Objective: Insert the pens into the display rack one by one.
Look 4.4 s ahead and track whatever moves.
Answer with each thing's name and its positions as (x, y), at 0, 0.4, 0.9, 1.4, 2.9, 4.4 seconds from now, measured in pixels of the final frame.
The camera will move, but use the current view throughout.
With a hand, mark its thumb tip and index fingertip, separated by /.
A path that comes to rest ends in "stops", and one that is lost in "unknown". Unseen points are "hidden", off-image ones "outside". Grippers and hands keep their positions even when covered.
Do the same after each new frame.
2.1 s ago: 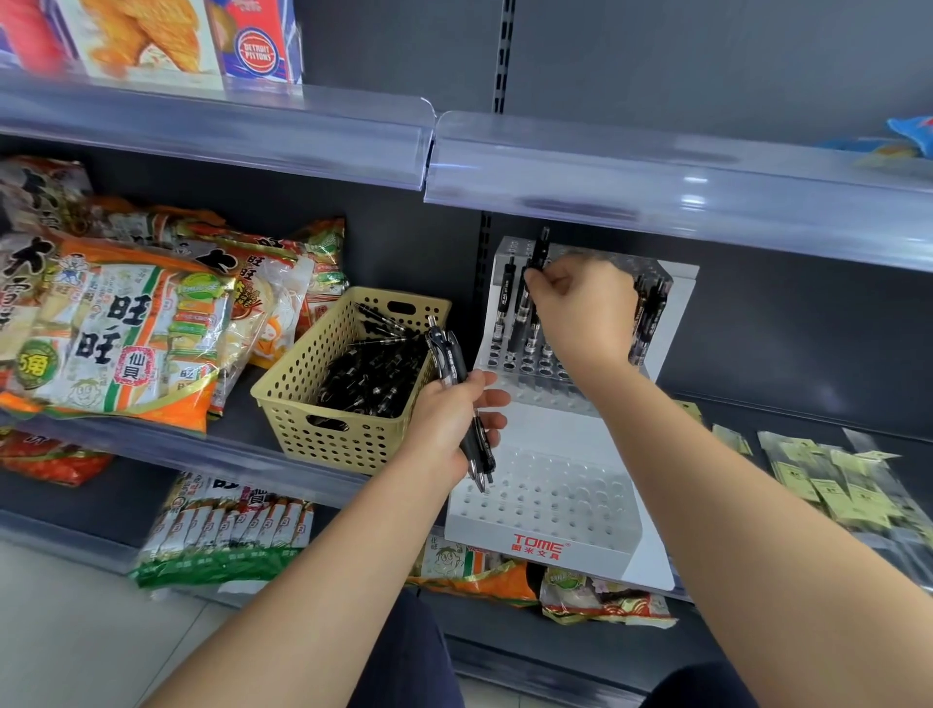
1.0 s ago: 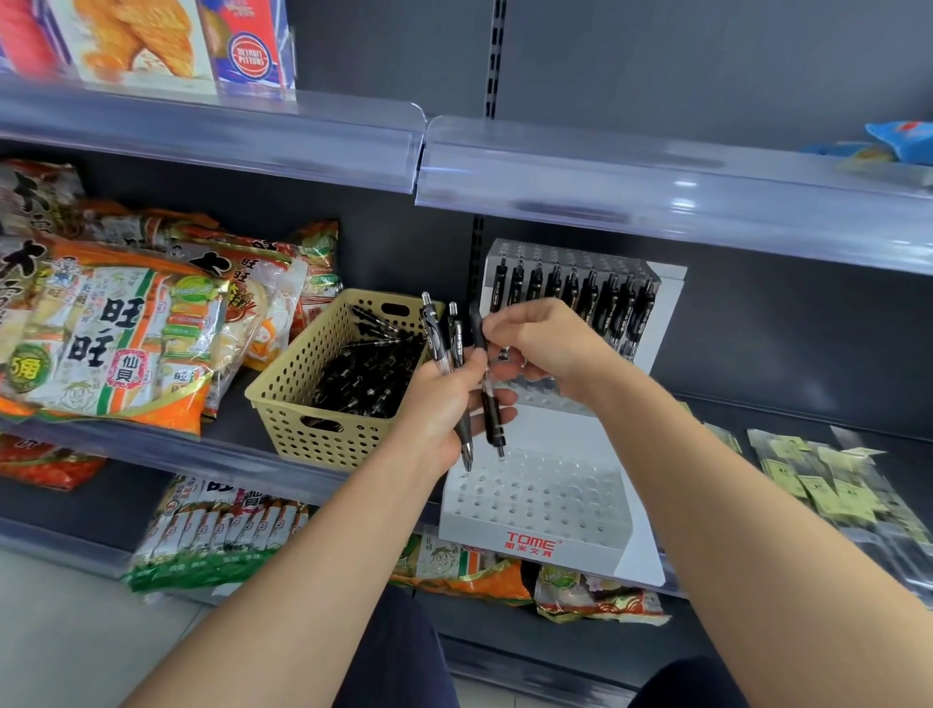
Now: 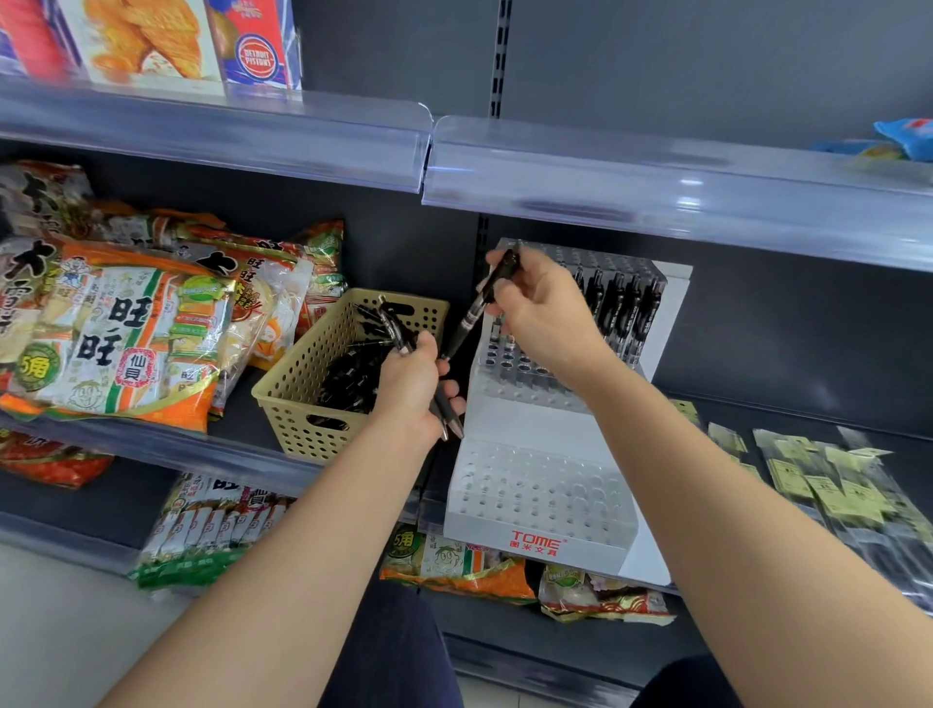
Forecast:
black gel pen: (480, 305) (496, 298) (516, 287) (499, 316) hidden hidden
black gel pen: hidden hidden hidden hidden (558, 385) (584, 402)
left hand: (433, 333)/(445, 347) (457, 334)/(473, 350) (450, 336)/(465, 351) (451, 337)/(464, 351) (582, 355)/(597, 369) (592, 359)/(619, 376)
right hand: (500, 281)/(484, 260) (505, 266)/(513, 259) (519, 241)/(533, 262) (507, 292)/(529, 321) (632, 296)/(629, 305) (629, 318)/(633, 349)

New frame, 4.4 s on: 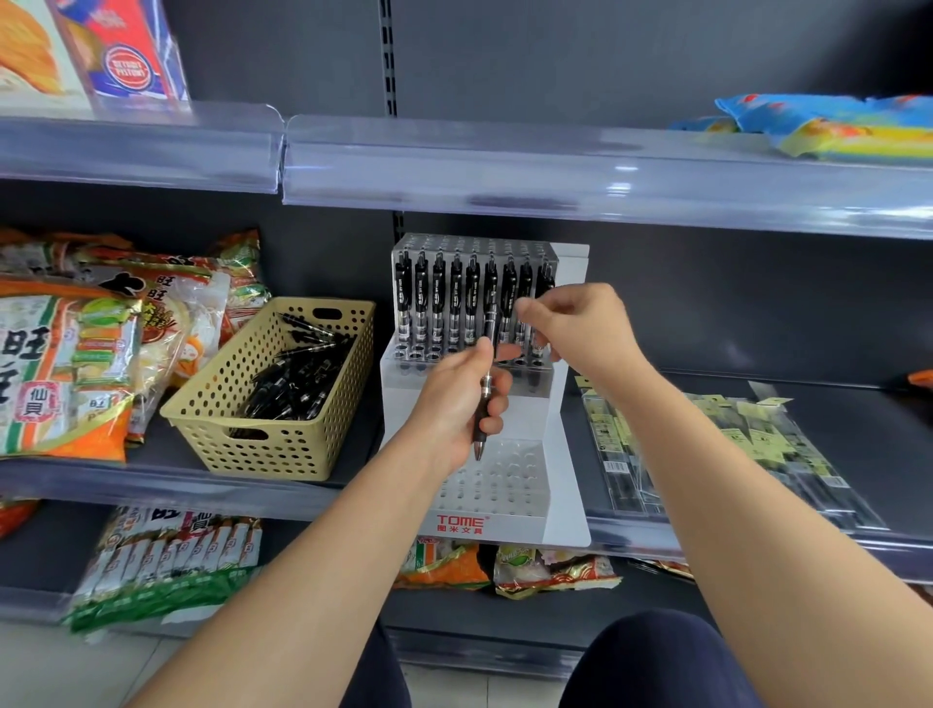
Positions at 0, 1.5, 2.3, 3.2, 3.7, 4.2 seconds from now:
black gel pen: (485, 382) (538, 311) (504, 320) hidden hidden hidden
left hand: (488, 341)/(516, 354) (469, 386)/(470, 391) (451, 374)/(453, 381) (311, 408)/(292, 394) (315, 386)/(311, 381) (333, 374)/(323, 352)
right hand: (518, 298)/(525, 327) (537, 287)/(545, 313) (493, 306)/(520, 338) (328, 390)/(320, 399) (324, 384)/(320, 392) (324, 381)/(319, 391)

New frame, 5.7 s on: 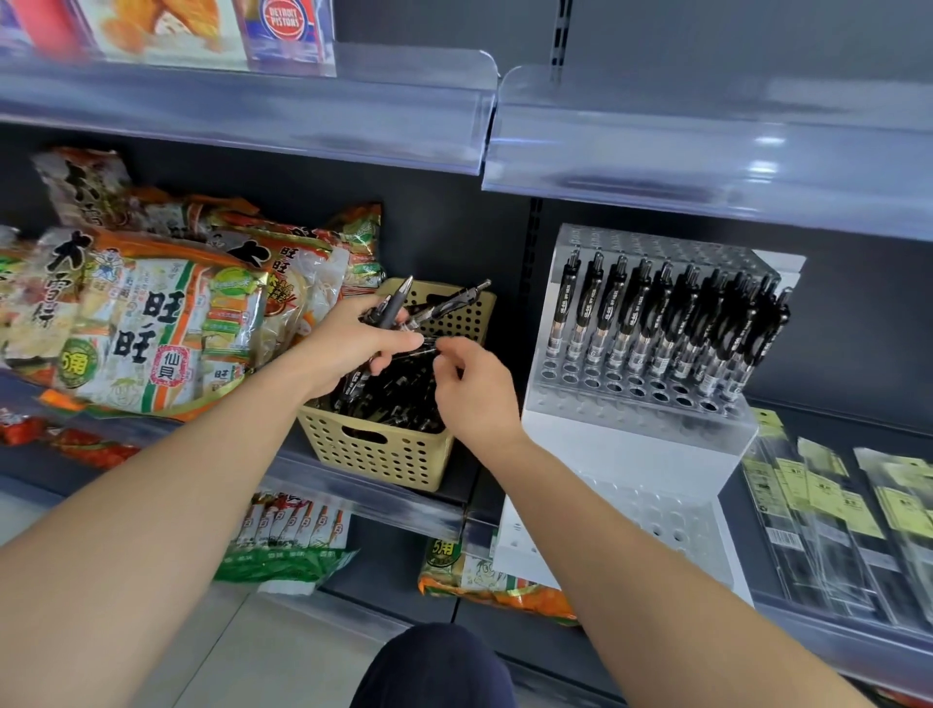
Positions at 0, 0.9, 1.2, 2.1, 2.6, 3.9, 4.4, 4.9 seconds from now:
bunch of black gel pens: (379, 339) (352, 326) (358, 306) (397, 311) (367, 324) (428, 312) (399, 332) (409, 329)
black gel pen: (417, 350) (473, 279) (429, 279) hidden hidden hidden hidden hidden
black gel pen: hidden hidden hidden hidden hidden hidden (494, 269) (528, 295)
left hand: (419, 341)/(407, 325) (396, 345)/(393, 303) (415, 289)/(395, 303) (412, 261)/(426, 271) (363, 269)/(377, 285) (459, 314)/(463, 312) (424, 309)/(427, 320) (432, 252)/(435, 259)
right hand: (441, 353)/(438, 331) (474, 278)/(474, 270) (430, 268)/(444, 253) (402, 365)/(417, 369) (422, 355)/(434, 365) (469, 260)/(483, 245) (520, 238)/(513, 241) (541, 246)/(553, 268)

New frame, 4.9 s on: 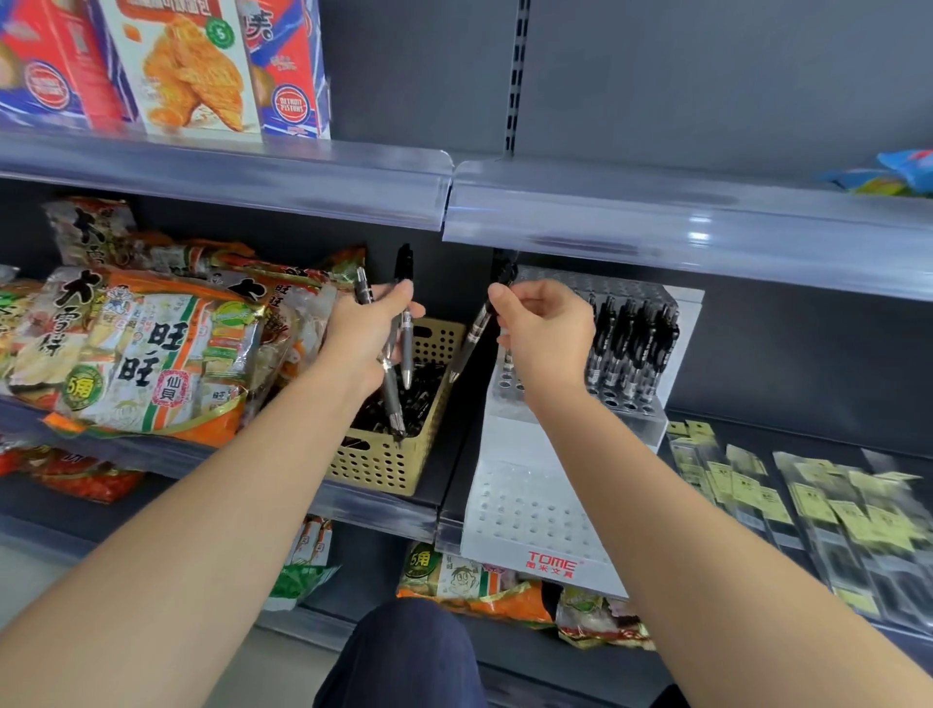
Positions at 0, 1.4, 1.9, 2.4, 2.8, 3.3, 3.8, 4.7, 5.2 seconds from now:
bunch of black gel pens: (389, 347) (534, 432) (541, 432) (545, 429) (541, 443) (534, 432) stops
black gel pen: (483, 318) (625, 351) (619, 364) (617, 370) hidden hidden hidden hidden hidden
black gel pen: hidden hidden hidden hidden (572, 415) (569, 397) (612, 332) (599, 360) (599, 363)
left hand: (409, 286)/(411, 292) (550, 370)/(551, 378) (562, 367)/(563, 375) (571, 368)/(574, 374) (584, 381)/(584, 386) (568, 366)/(570, 369) (551, 367)/(564, 366) (547, 359)/(563, 359) (564, 370)/(565, 369)
right hand: (491, 281)/(501, 297) (627, 325)/(633, 341) (620, 339)/(642, 370) (617, 343)/(648, 378) (571, 337)/(581, 374) (570, 368)/(581, 370) (614, 288)/(638, 300) (601, 331)/(616, 369) (590, 329)/(615, 369)

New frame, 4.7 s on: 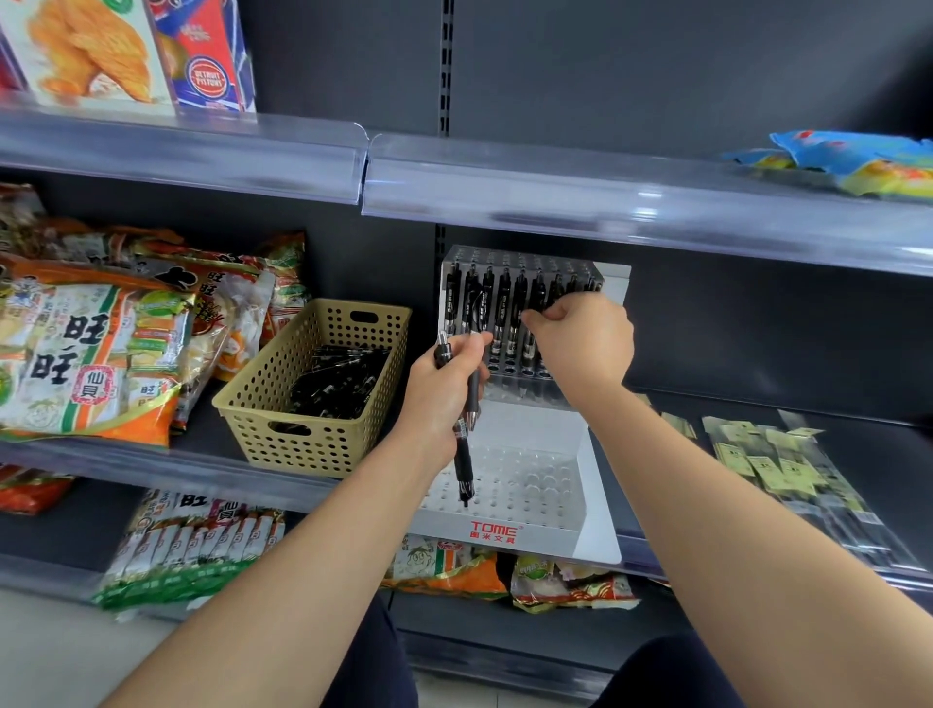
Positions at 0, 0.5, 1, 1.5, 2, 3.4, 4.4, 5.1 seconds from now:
bunch of black gel pens: (462, 397) (469, 399) (464, 421) (459, 414) (447, 413) (429, 379) (426, 405) (430, 395)
black gel pen: hidden hidden (498, 345) (530, 302) (523, 305) hidden hidden hidden
black gel pen: hidden hidden hidden hidden hidden (468, 371) (506, 295) (497, 324)
left hand: (479, 334)/(495, 333) (496, 344)/(497, 343) (492, 332)/(484, 354) (464, 359)/(467, 345) (449, 344)/(467, 341) (430, 323)/(437, 303) (429, 349)/(426, 357) (442, 332)/(445, 336)
right hand: (531, 305)/(546, 341) (520, 304)/(546, 342) (503, 296)/(510, 310) (531, 269)/(542, 292) (532, 262)/(540, 279) (463, 338)/(480, 364) (500, 257)/(516, 265) (489, 290)/(526, 328)

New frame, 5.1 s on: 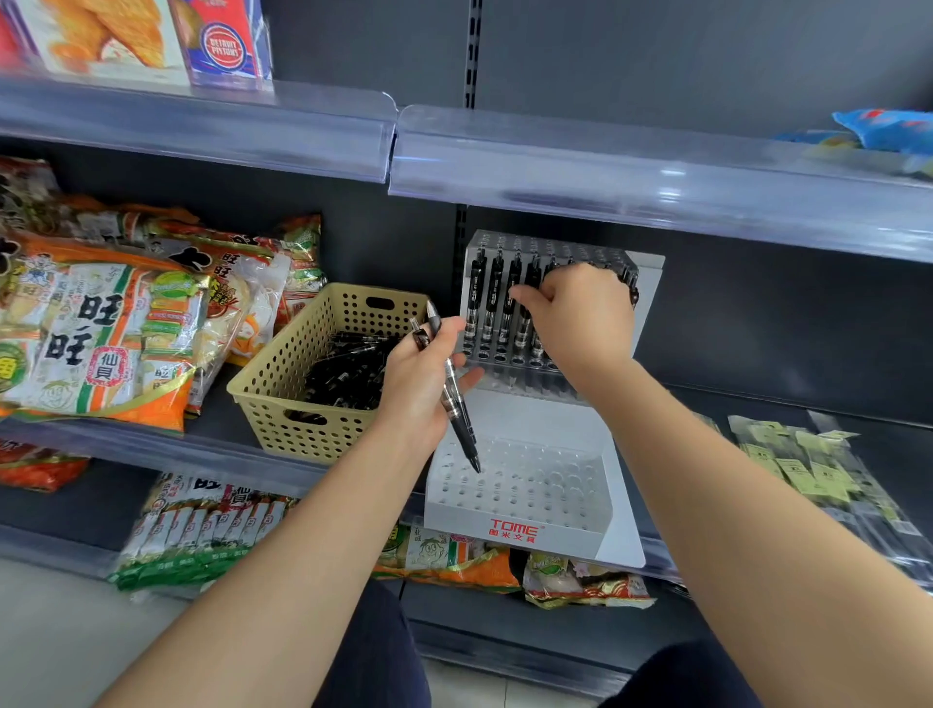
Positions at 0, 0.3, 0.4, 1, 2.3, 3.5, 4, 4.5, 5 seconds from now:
black gel pen: hidden hidden hidden (470, 342) (510, 297) hidden hidden hidden hidden
black gel pen: hidden hidden hidden (439, 388) (441, 385) (468, 344) (482, 328) (496, 284) (488, 314)
left hand: (467, 322)/(469, 327) (467, 311)/(471, 318) (465, 313)/(471, 313) (442, 315)/(453, 314) (440, 319)/(454, 330) (458, 290)/(468, 279) (464, 292)/(472, 281) (410, 327)/(424, 320) (409, 337)/(420, 329)
right hand: (517, 279)/(557, 320) (513, 285)/(554, 314) (513, 289)/(552, 317) (494, 318)/(520, 363) (506, 256)/(522, 269) (484, 308)/(482, 319) (479, 292)/(494, 304) (497, 243)/(508, 258) (485, 284)/(510, 319)

